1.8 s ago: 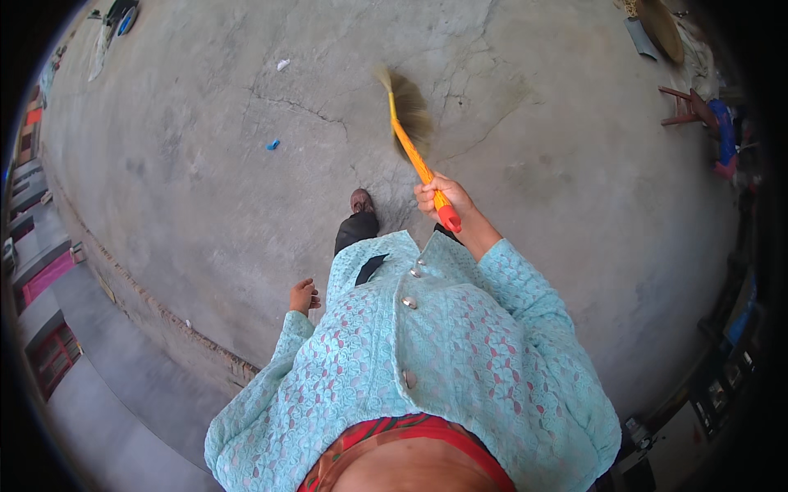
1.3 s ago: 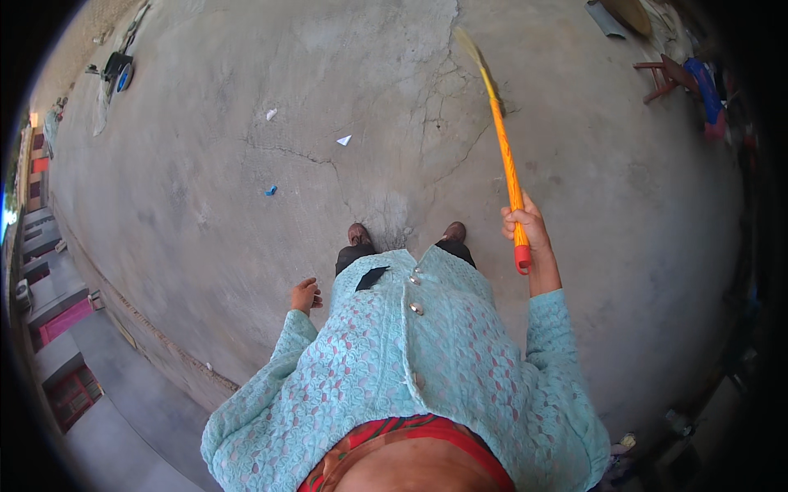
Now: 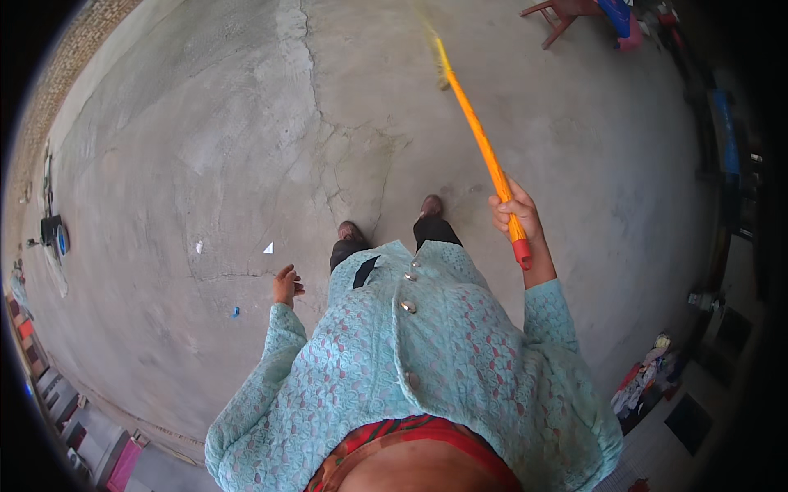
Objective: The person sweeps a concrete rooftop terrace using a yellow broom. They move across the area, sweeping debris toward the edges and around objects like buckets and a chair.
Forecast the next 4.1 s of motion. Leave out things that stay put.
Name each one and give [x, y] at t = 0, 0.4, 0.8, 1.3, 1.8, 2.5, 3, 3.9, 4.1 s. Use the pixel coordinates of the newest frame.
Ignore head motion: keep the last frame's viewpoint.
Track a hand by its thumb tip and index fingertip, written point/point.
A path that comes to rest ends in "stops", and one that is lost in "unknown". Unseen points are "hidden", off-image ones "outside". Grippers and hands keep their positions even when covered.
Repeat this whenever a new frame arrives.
yellow broom with orange handle: [475, 128] [573, 110] [490, 62] outside outside outside outside outside outside
left hand: [290, 276]/[291, 269] [309, 288]/[307, 286] [319, 265]/[318, 262] [323, 155]/[323, 155] [326, 95]/[323, 100] [319, 77]/[317, 83] [339, 91]/[337, 99] [284, 82]/[285, 88] [292, 67]/[291, 74]
right hand: [508, 206]/[501, 177] [568, 137]/[569, 136] [505, 100]/[501, 93] [513, 10]/[495, 0] [547, 0]/[548, 1] outside outside outside outside

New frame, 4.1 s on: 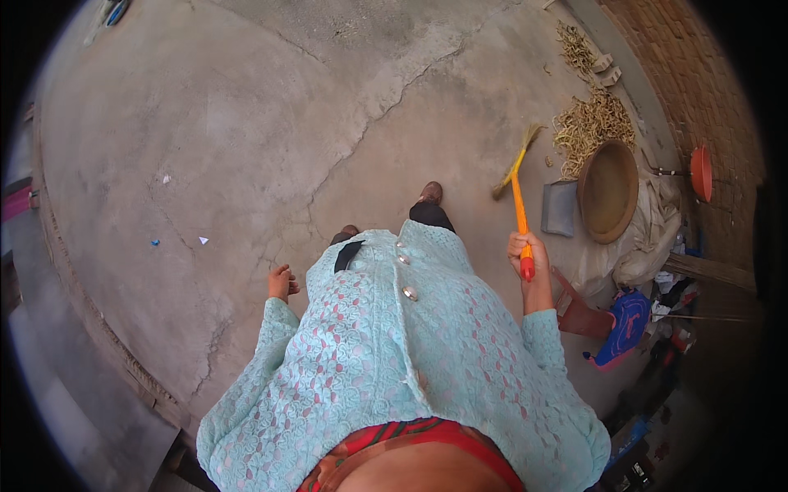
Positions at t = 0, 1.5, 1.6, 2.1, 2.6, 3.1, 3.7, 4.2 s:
yellow broom with orange handle: [518, 199] [596, 63] [589, 51] [598, 42] outside outside outside outside
left hand: [289, 273]/[289, 267] [352, 107]/[349, 108] [366, 105]/[362, 106] [397, 102]/[389, 107] [400, 102]/[395, 108] [361, 18]/[356, 25] [434, 30]/[429, 38] outside
right hand: [519, 235]/[520, 230] [622, 106]/[617, 102] [619, 91]/[615, 91] [607, 61]/[606, 61] outside outside outside outside

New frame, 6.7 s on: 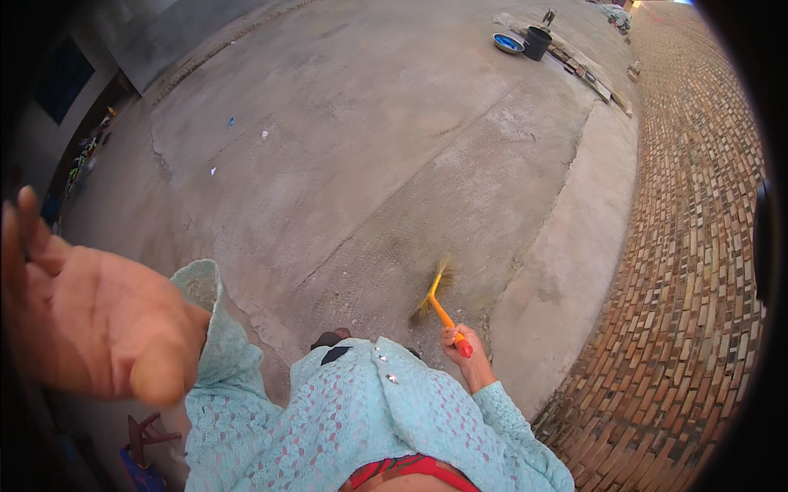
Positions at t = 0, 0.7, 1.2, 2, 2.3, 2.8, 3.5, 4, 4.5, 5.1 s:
yellow broom with orange handle: [440, 310] [313, 267] [333, 266] [258, 232] [240, 278] [257, 251] [311, 138] [218, 171] [215, 169] [152, 175]
right hand: [454, 329]/[451, 328] [381, 311]/[370, 291] [391, 247]/[388, 252] [317, 225]/[307, 226] [288, 256]/[284, 262] [282, 225]/[279, 232] [328, 126]/[326, 130] [243, 156]/[242, 159] [232, 144]/[231, 148] [173, 158]/[172, 161]

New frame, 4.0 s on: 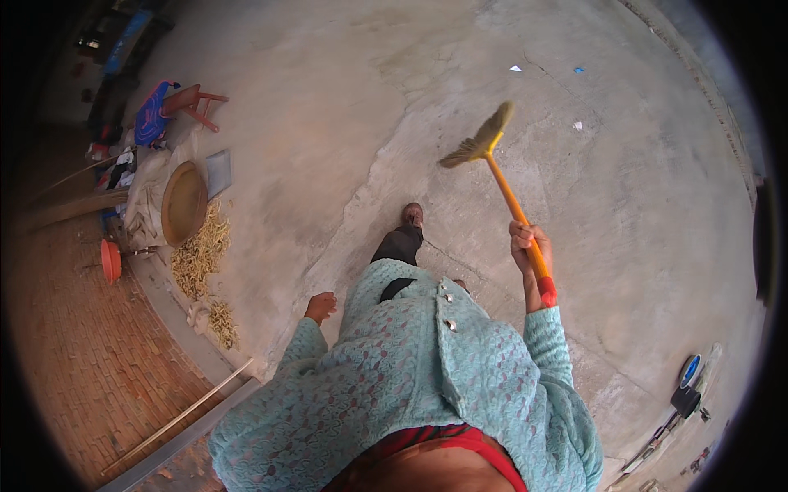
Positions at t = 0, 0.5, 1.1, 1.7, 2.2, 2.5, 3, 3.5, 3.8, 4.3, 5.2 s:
yellow broom with orange handle: [506, 191] [509, 151] [474, 60] [534, 99] [578, 94] [535, 58] [483, 59] [526, 35] [486, 15] [542, 56] outside
left hand: [335, 300]/[335, 294] [346, 241]/[346, 238] [356, 272]/[356, 273] [362, 261]/[361, 261] [379, 221]/[379, 224] [398, 176]/[397, 180] [387, 187]/[387, 190] [381, 167]/[382, 170] [393, 188]/[392, 192] [397, 157]/[395, 160] outside/[505, 9]
right hand: [528, 227]/[525, 224] [543, 173]/[538, 173] [506, 87]/[501, 87] [565, 122]/[559, 120] [592, 105]/[591, 105] [555, 70]/[554, 70] [517, 63]/[511, 63] [534, 47]/[534, 48] [511, 29]/[508, 30] [574, 75]/[569, 73] [507, 3]/[508, 6]

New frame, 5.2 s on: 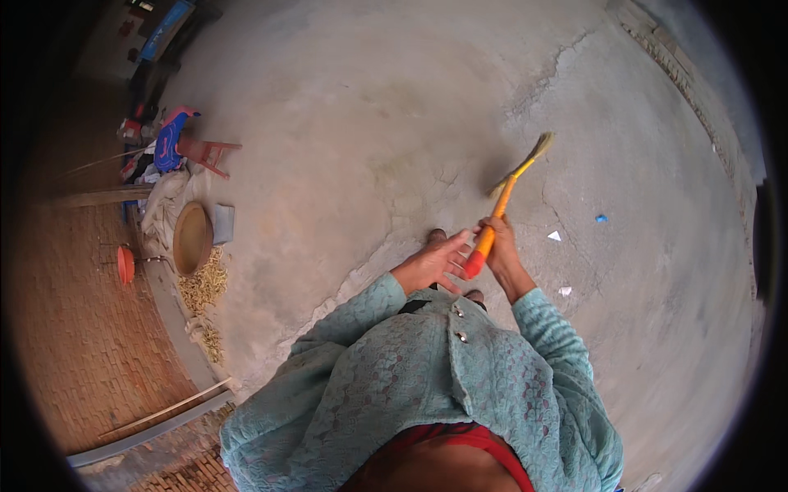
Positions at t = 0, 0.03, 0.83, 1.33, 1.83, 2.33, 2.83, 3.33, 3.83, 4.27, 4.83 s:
yellow broom with orange handle: [502, 200] [494, 193] [414, 167] [469, 125] [397, 98] [491, 148] [507, 133] [496, 132] [424, 50] [445, 42] [562, 62]
left hand: [456, 239]/[465, 257] [465, 233]/[474, 254] [426, 183]/[423, 184] [432, 179]/[432, 181] [408, 142]/[406, 143] [472, 196]/[469, 195] [467, 185]/[466, 181] [468, 178]/[466, 178] [431, 90]/[428, 89] [458, 70]/[456, 70] [551, 76]/[549, 80]
right hand: [489, 221]/[494, 217] [476, 213]/[482, 208] [530, 289]/[535, 281] [559, 261]/[561, 255] [553, 302]/[556, 300] [543, 310]/[545, 306] [551, 297]/[550, 294] [586, 239]/[583, 235] [590, 139]/[588, 138] [592, 217]/[591, 218] [572, 107]/[560, 118]

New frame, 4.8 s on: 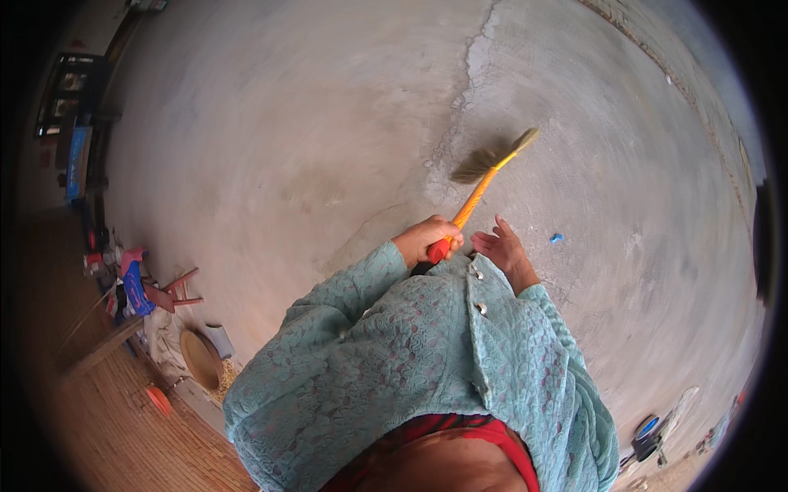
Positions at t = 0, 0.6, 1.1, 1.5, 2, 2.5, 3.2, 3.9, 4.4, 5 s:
yellow broom with orange handle: [477, 193] [533, 208] [550, 261] [593, 252] [561, 180] [606, 236] [609, 122] [623, 134] [659, 118] [620, 99]
left hand: [461, 234]/[460, 236] [434, 191]/[438, 196] [361, 246]/[361, 245] [376, 234]/[376, 232] [377, 247]/[376, 243] [382, 253]/[381, 250] [419, 206]/[419, 211] [461, 155]/[457, 161] [488, 142]/[481, 144] [489, 152]/[481, 155]
right hand: [498, 220]/[486, 229] [539, 221]/[536, 222] [569, 287]/[564, 283] [593, 275]/[588, 271] [577, 210]/[569, 202] [616, 263]/[610, 255] [632, 166]/[627, 161] [648, 164]/[644, 162] [674, 153]/[670, 149] [640, 118]/[635, 115]

